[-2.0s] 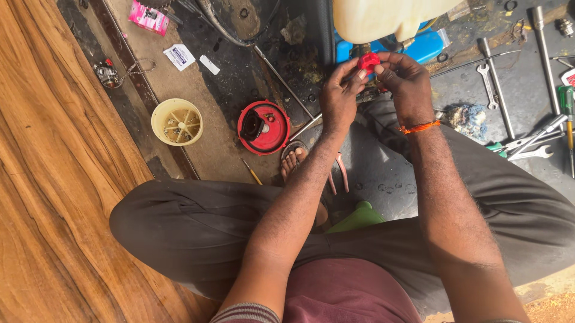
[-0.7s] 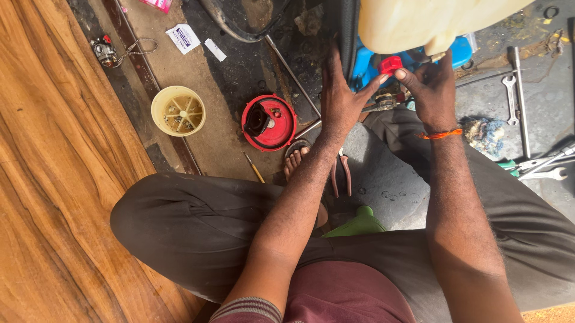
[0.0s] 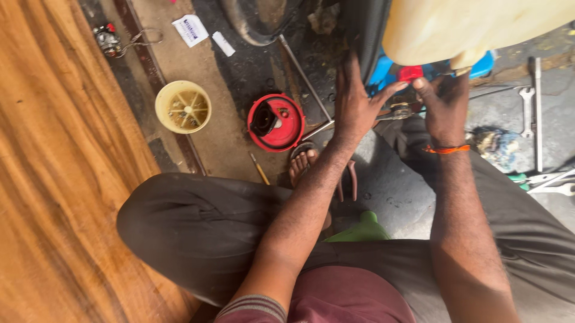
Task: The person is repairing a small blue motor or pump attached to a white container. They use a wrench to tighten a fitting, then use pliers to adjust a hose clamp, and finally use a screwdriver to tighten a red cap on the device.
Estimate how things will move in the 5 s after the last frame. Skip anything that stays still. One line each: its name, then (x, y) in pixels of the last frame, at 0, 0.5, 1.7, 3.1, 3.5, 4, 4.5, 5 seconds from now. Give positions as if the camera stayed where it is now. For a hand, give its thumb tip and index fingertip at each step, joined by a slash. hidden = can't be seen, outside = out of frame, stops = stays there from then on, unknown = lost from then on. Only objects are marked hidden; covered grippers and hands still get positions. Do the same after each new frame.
white sprayer tank with blue base: (440, 34) (447, 35) (423, 59) stops
left hand: (405, 87)/(353, 44) (404, 87)/(352, 40) (194, 137)/(167, 80) (203, 141)/(178, 85) stops
right hand: (415, 81)/(448, 56) (440, 82)/(460, 65) (424, 87)/(425, 79) (428, 91)/(431, 83) (418, 80)/(424, 76) stops

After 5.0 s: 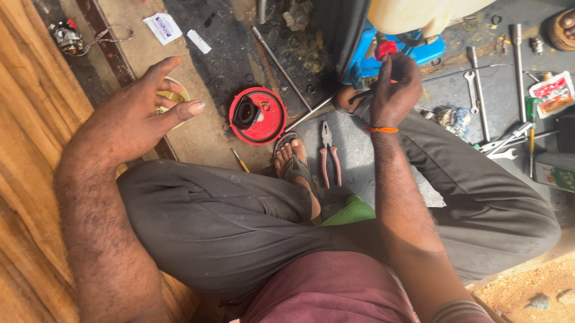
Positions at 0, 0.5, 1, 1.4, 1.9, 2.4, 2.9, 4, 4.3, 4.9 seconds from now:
T-handle socket wrench: (285, 73) (285, 73) (285, 73) (282, 73) (336, 107) (416, 158) (410, 133) (421, 133) (419, 137) (415, 134)
left hand: (201, 109)/(174, 61) (284, 149)/(257, 65) (355, 297)/(377, 248) (339, 249)/(348, 190) (338, 153)/(324, 109) (379, 87)/(388, 92) (393, 69)/(405, 73) (424, 110)/(426, 129) (425, 109)/(425, 130) (419, 110)/(419, 128)
right hand: (388, 57)/(392, 57) (393, 56)/(395, 56) (399, 54)/(398, 54) (302, 113)/(311, 106) (299, 125)/(296, 117) (434, 201)/(419, 175) (412, 177)/(424, 158) (441, 209)/(447, 168) (440, 209)/(439, 178) (431, 193)/(469, 177)

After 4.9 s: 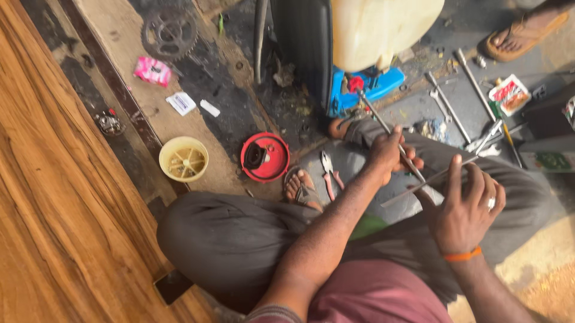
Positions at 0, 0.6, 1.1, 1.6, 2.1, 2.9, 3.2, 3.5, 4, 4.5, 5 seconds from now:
T-handle socket wrench: (394, 141) (392, 140) (397, 142) (396, 137) (395, 137) (397, 138) (396, 139) (395, 140) (394, 140) (393, 140) (407, 136)
left hand: (398, 127)/(402, 141) (396, 125)/(402, 140) (395, 123)/(402, 137) (396, 122)/(403, 136) (396, 122)/(403, 136) (395, 118)/(401, 133) (393, 121)/(400, 135) (393, 119)/(401, 134) (391, 118)/(398, 133) (389, 118)/(398, 132) (358, 99)/(376, 108)
right hand: (422, 186)/(448, 166) (426, 178)/(426, 181) (429, 180)/(422, 192) (431, 188)/(444, 188) (435, 180)/(418, 195) (437, 183)/(443, 187) (428, 188)/(429, 186) (452, 184)/(436, 189) (460, 170)/(455, 170) (401, 167)/(408, 164) (439, 177)/(445, 171)

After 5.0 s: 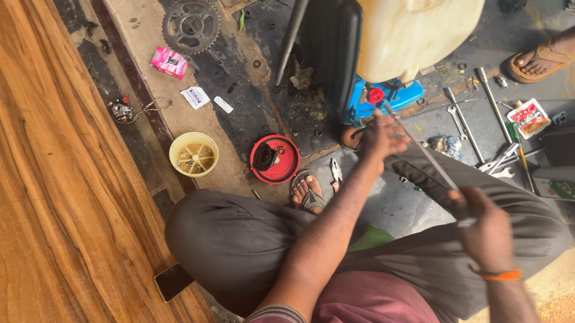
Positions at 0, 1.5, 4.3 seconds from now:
white sprayer tank with blue base: (404, 47) (404, 47) (381, 70)
T-handle socket wrench: (424, 153) (466, 128) (466, 128)
pink-handled pliers: (337, 178) (352, 182) hidden
left hand: (376, 110)/(393, 120) (238, 140)/(230, 140) unknown
right hand: (454, 197)/(460, 192) (350, 188)/(358, 178) (352, 131)/(352, 119)

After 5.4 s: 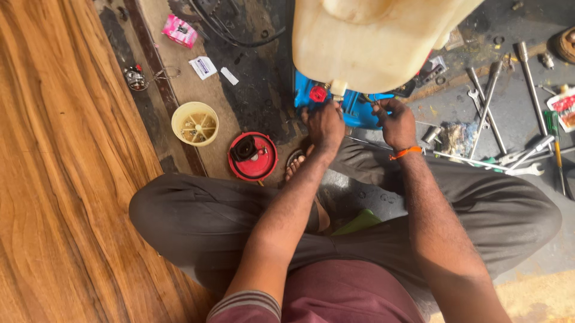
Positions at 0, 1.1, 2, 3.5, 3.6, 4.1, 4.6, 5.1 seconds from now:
white sprayer tank with blue base: (364, 47) (359, 54) (358, 59) stops
left hand: (338, 108)/(338, 108) (351, 88)/(353, 84) (358, 115)/(363, 95) (361, 119)/(361, 113) (361, 119)/(361, 113) (361, 122)/(361, 115) stops
right hand: (373, 105)/(374, 106) (363, 93)/(365, 91) (366, 104)/(378, 95) (384, 108)/(382, 107) (385, 107)/(383, 107) (377, 112)/(377, 112) (372, 111)/(370, 121) (371, 113)/(368, 124)

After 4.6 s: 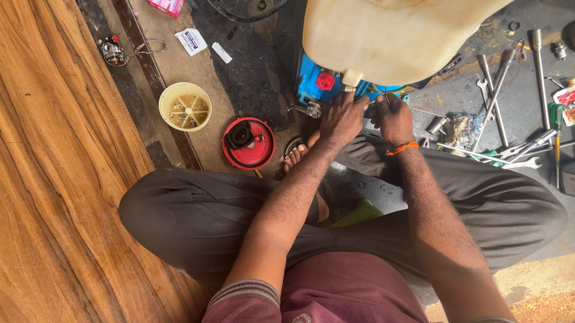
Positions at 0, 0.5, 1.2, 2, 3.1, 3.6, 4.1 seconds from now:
left hand: (364, 108)/(363, 101) (364, 109)/(363, 104) (360, 104)/(370, 79) (364, 107)/(368, 93) (371, 104)/(369, 99) stops
right hand: (378, 96)/(375, 107) (376, 98)/(372, 110) (379, 102)/(378, 94) (370, 104)/(374, 109) (391, 100)/(390, 100) (386, 99)/(386, 99) (382, 99)/(385, 99)

